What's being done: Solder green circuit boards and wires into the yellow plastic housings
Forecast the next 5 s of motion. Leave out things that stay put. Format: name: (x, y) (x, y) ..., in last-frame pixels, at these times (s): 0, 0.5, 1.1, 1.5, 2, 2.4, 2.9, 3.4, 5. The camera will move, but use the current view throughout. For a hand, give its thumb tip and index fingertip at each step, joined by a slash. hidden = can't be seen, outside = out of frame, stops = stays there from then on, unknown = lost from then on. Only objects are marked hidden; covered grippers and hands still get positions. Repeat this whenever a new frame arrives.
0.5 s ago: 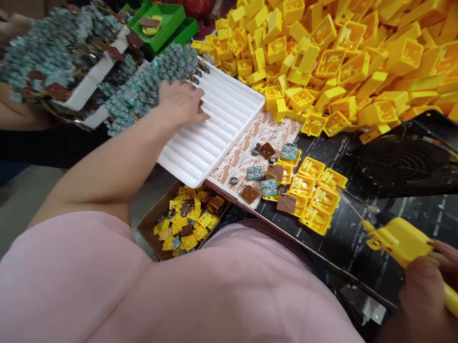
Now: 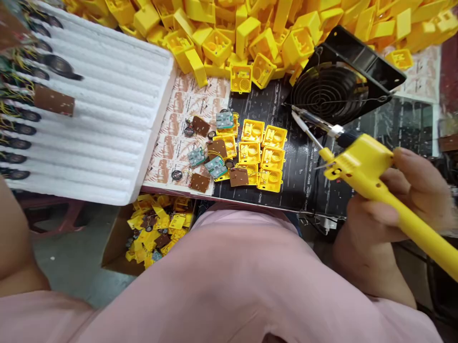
yellow soldering gun: (369, 179) (340, 161) (310, 142) (316, 147) (368, 180) (358, 184) (370, 188) hidden (336, 198)
green circuit board with wires: hidden (132, 66) (242, 162) (258, 161) (244, 163) (235, 165) (224, 168) hidden hidden

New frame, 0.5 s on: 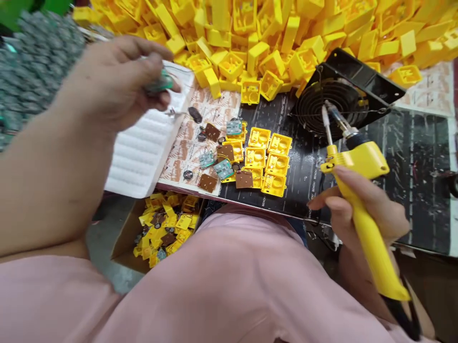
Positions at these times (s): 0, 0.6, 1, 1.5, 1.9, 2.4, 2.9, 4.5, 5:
yellow soldering gun: (337, 165) (309, 147) (313, 151) (368, 186) (360, 191) (370, 194) hidden (336, 202) (343, 197)
green circuit board with wires: (160, 82) (247, 165) (261, 163) (248, 166) (240, 167) (230, 169) hidden hidden hidden
left hand: (162, 57)/(170, 56) (254, 166)/(253, 155) (264, 171)/(279, 158) (253, 170)/(253, 154) (252, 171)/(245, 163) (249, 153)/(249, 159) (263, 161)/(257, 166) (261, 162)/(257, 166) (263, 163)/(258, 162)

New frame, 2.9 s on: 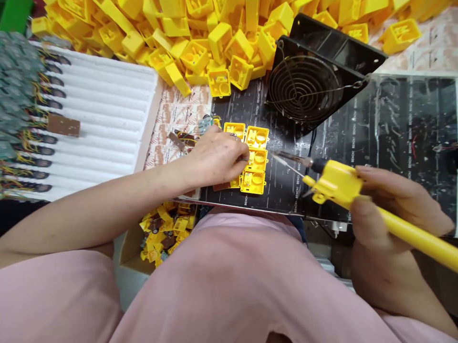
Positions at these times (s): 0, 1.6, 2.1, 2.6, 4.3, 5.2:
yellow soldering gun: hidden (311, 200) (321, 192) (330, 185) (325, 175) (321, 167)
left hand: (242, 159)/(239, 163) (240, 160)/(237, 164) (242, 160)/(238, 159) (242, 150)/(241, 156) (188, 124)/(184, 120) (235, 131)/(232, 138)

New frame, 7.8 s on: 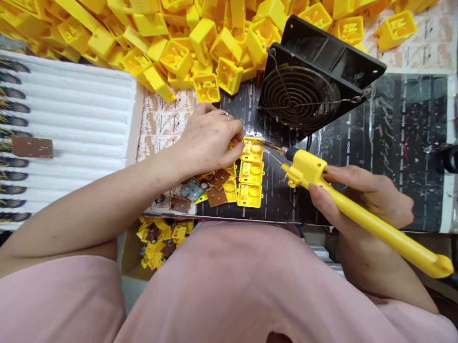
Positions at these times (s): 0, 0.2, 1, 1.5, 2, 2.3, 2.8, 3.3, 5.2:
yellow soldering gun: (317, 179) (318, 179) (308, 187) (308, 183) (334, 183) (349, 183) (352, 193) (350, 193) (343, 187)
left hand: (241, 140)/(238, 144) (241, 138)/(242, 143) (238, 149)/(233, 153) (237, 151)/(232, 154) (241, 150)/(234, 151) (240, 149)/(235, 150) (234, 158)/(246, 131) (219, 188)/(232, 163) (165, 251)/(187, 238)
right hand: (303, 187)/(330, 168) (307, 186)/(325, 174) (296, 196)/(312, 197) (293, 191)/(311, 196) unknown

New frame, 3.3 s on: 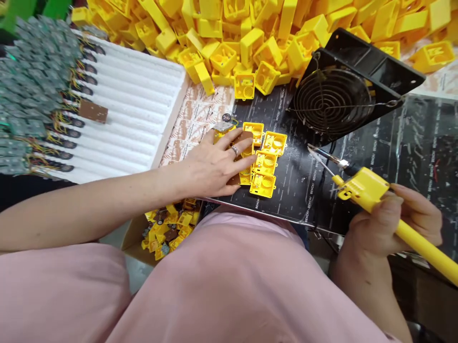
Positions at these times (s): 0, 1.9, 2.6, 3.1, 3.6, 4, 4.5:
yellow soldering gun: (372, 198) (363, 193) (358, 194) (357, 190) (357, 190) (356, 190) (352, 194)
yellow plastic housing: (274, 144) (274, 144) (274, 144) (274, 144) (274, 144) (226, 173) hidden
left hand: (237, 177)/(252, 157) (177, 225)/(198, 219) (230, 156)/(242, 136) unknown
right hand: (387, 203)/(398, 191) (374, 195)/(386, 196) (363, 194)/(378, 184) (358, 193)/(376, 183) unknown

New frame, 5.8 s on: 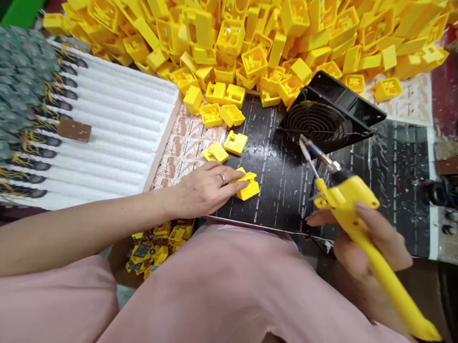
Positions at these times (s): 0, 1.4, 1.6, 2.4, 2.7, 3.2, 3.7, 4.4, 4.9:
yellow soldering gun: (352, 212) (296, 184) (293, 184) (244, 130) (266, 134) (268, 140) (255, 105) (238, 99) (257, 125)
yellow plastic housing: (245, 177) (231, 192) (229, 197) (227, 201) stops
yellow plastic housing: (249, 190) (272, 197) (269, 203) (246, 197) stops
yellow plastic housing: (216, 153) (216, 153) (216, 153) (218, 160) (218, 164) (218, 176) stops
yellow plastic housing: (235, 143) (235, 143) (235, 143) (233, 144) (247, 163) (250, 171) (238, 132) (247, 177) (247, 177)
yellow plastic housing: (211, 115) (211, 115) (211, 115) (211, 115) (211, 115) (211, 115) (217, 124) (219, 138) (236, 160)
yellow plastic housing: (233, 115) (233, 115) (233, 115) (233, 115) (233, 115) (233, 115) (233, 115) (232, 116) (258, 157)
left hand: (234, 188)/(246, 185) (233, 200)/(229, 173) (225, 204)/(226, 177) (220, 163)/(220, 153) (220, 149)/(212, 152) (225, 152)/(225, 154) (216, 128)/(212, 130) (202, 139)/(223, 136) (223, 151)/(228, 144)
right hand: (341, 228)/(335, 206) (264, 212)/(274, 192) (262, 216)/(270, 192) (235, 151)/(232, 139) (253, 154)/(252, 145) (251, 166)/(248, 152) (236, 141)/(239, 119) (236, 123)/(224, 116) (246, 159)/(241, 138)

